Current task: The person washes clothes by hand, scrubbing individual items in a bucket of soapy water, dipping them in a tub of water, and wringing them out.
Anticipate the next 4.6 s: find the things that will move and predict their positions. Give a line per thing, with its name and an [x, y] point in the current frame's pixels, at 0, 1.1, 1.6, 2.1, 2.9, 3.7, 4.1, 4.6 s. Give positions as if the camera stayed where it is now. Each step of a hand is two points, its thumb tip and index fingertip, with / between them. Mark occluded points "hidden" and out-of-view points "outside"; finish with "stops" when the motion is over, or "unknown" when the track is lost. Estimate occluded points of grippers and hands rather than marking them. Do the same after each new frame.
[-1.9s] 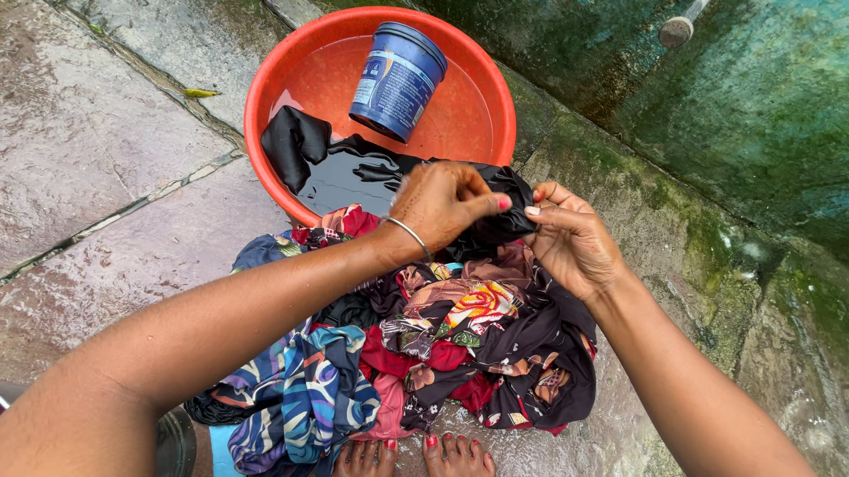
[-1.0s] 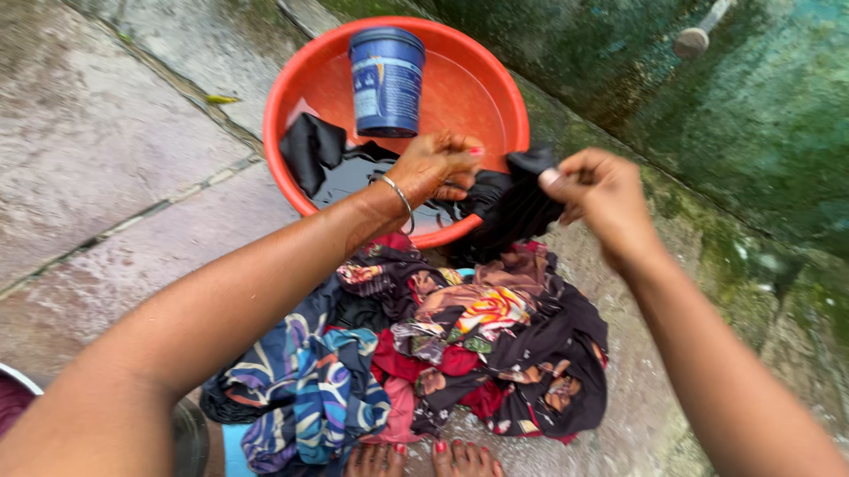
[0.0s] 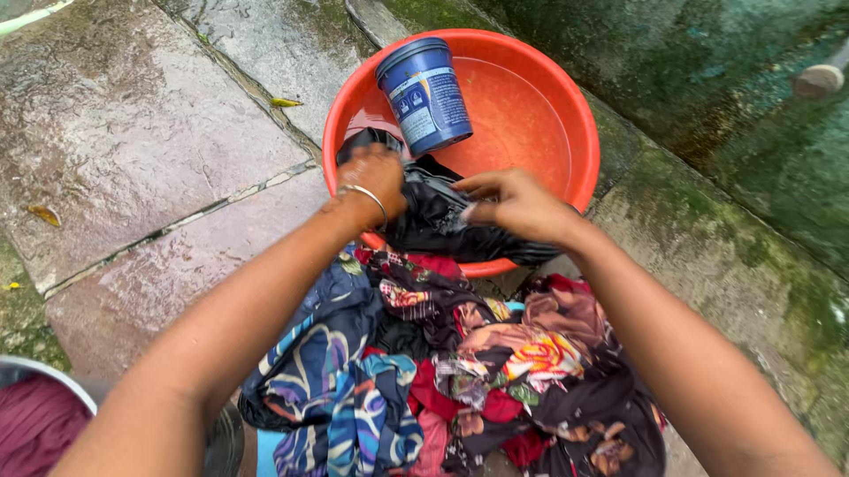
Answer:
black trousers: [438, 219] [455, 213] [465, 208] [469, 200] [450, 198] [508, 130] outside [472, 181]
left hand: [396, 203]/[395, 168] [435, 201]/[466, 174] [442, 201]/[433, 205] [442, 194]/[437, 196] [416, 219]/[443, 177] [434, 96]/outside unknown
right hand: [467, 218]/[457, 189] [461, 201]/[469, 184] [507, 182]/[507, 169] [546, 159]/[540, 135] [493, 208]/[481, 176] [663, 95]/[683, 76] unknown

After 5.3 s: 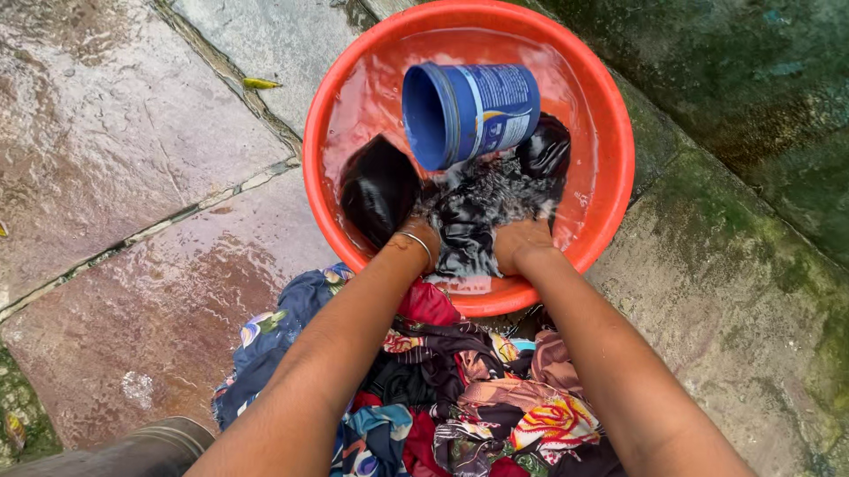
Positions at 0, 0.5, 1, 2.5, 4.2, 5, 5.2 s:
black trousers: [467, 212] [476, 267] [560, 328] [637, 448] [400, 161] [263, 234] [284, 278]
blue plastic container: [471, 114] [471, 114] [471, 114] [471, 114] [471, 114] [483, 148] [479, 139]
left hand: [430, 258]/[426, 246] [427, 258]/[419, 246] [604, 201]/[615, 164] [510, 251]/[498, 176] [353, 120]/[359, 109] [222, 195]/[190, 176] [272, 257]/[240, 213]
right hand: [511, 259]/[513, 252] [538, 300]/[533, 275] [653, 150]/[676, 128] [746, 228]/[729, 220] [797, 20]/[797, 27] [496, 191]/[542, 144] [460, 183]/[508, 117]

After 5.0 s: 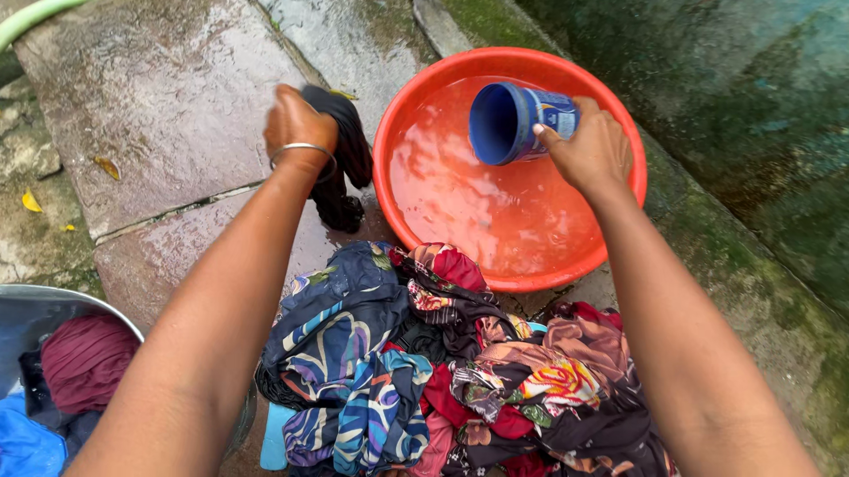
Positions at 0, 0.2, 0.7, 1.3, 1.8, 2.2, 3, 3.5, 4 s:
black trousers: [340, 152] [347, 183] [305, 176] stops
blue plastic container: [524, 123] [514, 106] [520, 107] [513, 123] [506, 134] [506, 134] [523, 131] [523, 66] [515, 107]
left hand: [315, 115]/[292, 98] [341, 177]/[319, 141] [379, 190]/[355, 152] [384, 188]/[374, 164] [393, 202]/[377, 166] [393, 204]/[378, 168] [387, 192]/[378, 161] [391, 197]/[377, 162] [388, 197]/[374, 167]
right hand: [536, 131]/[578, 97] [506, 129]/[552, 76] [536, 142]/[539, 94] [528, 162]/[517, 123] [517, 174]/[507, 134] [525, 162]/[518, 126] [522, 150]/[507, 123] [518, 117]/[496, 96] [524, 137]/[503, 114]

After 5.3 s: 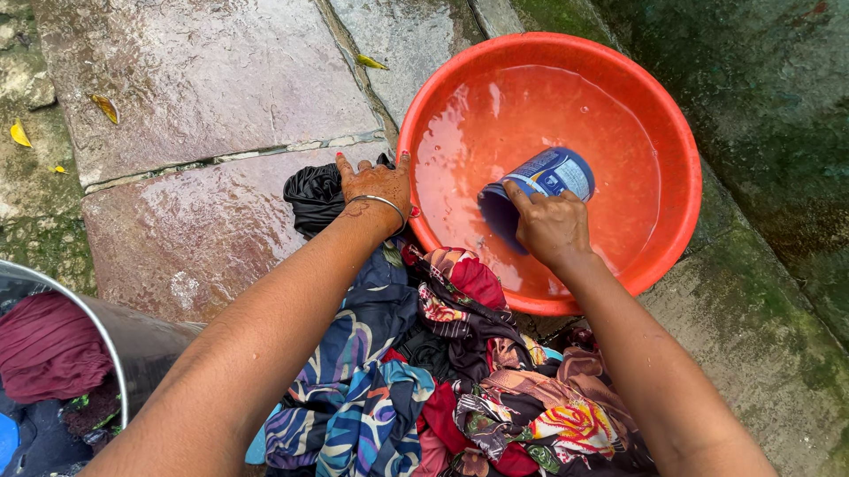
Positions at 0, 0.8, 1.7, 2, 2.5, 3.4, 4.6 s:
blue plastic container: [536, 196] [511, 212] [542, 170] [576, 172] [564, 164] [566, 151] [696, 176]
left hand: [410, 210]/[403, 154] [366, 176]/[354, 154] [309, 152]/[301, 133] [340, 158]/[333, 145] [347, 170]/[344, 157] [341, 159]/[338, 150] [465, 143]/[462, 139]
right hand: [531, 210]/[509, 186] [484, 210]/[477, 198] [511, 157]/[509, 143] [545, 166]/[543, 151] [530, 155]/[532, 146] [609, 143]/[605, 112] [768, 164]/[762, 120]

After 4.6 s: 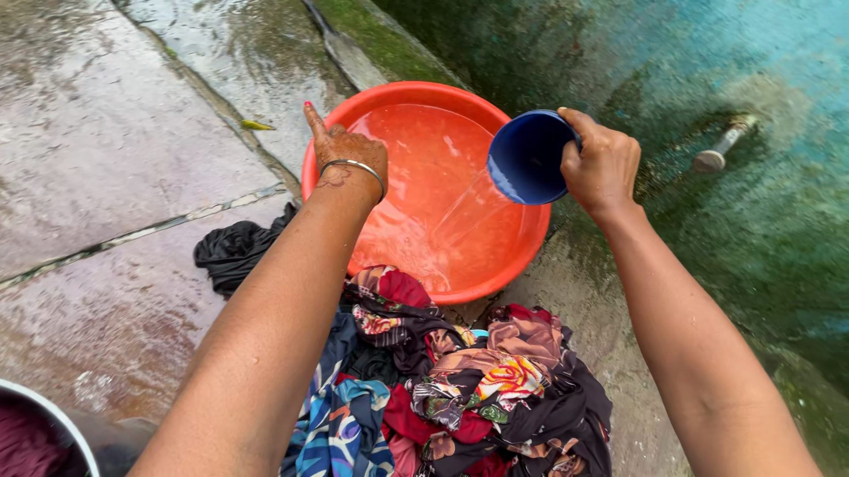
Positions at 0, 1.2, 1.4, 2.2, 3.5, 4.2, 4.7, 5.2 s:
blue plastic container: [536, 158] [555, 172] [564, 179] [580, 159] [448, 197] [481, 187] [527, 191] [548, 193]
left hand: [363, 168]/[360, 166] [354, 174]/[354, 168] [356, 175]/[352, 172] [352, 167]/[350, 170] [339, 181]/[333, 174] [340, 163]/[336, 156] [358, 142]/[355, 137] [360, 143]/[347, 130]
right hand: [576, 140]/[561, 111] [599, 166]/[597, 136] [609, 171]/[608, 144] [550, 153]/[541, 127] [488, 203]/[484, 196] [513, 167]/[517, 149] [568, 168]/[568, 149] [590, 174]/[592, 152]

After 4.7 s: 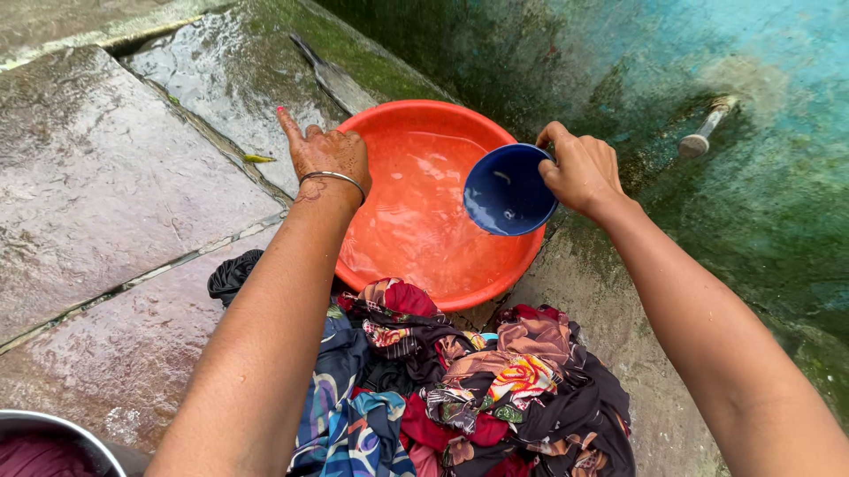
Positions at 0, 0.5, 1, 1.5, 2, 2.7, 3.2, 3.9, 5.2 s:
blue plastic container: [512, 189] [532, 189] [534, 188] [539, 187] [557, 189] [623, 204] [610, 207] [547, 171] [586, 244]
dark and red floral garment: [497, 387] [497, 387] [497, 387] [497, 387] [497, 387] [497, 387] [497, 387] [497, 387] [483, 404]
left hand: [345, 162]/[342, 157] [347, 163]/[333, 152] [351, 168]/[329, 151] [343, 165]/[334, 151] [350, 172]/[342, 166] [357, 174]/[351, 177] [352, 180]/[346, 167] [296, 231]/[296, 217] [435, 476]/[432, 471]
right hand: [548, 163]/[546, 145] [570, 166]/[570, 146] [571, 166]/[571, 146] [579, 166]/[579, 146] [596, 168]/[597, 148] [670, 189]/[675, 173] [656, 196]/[663, 185] [582, 164]/[590, 170] [623, 238]/[660, 254]

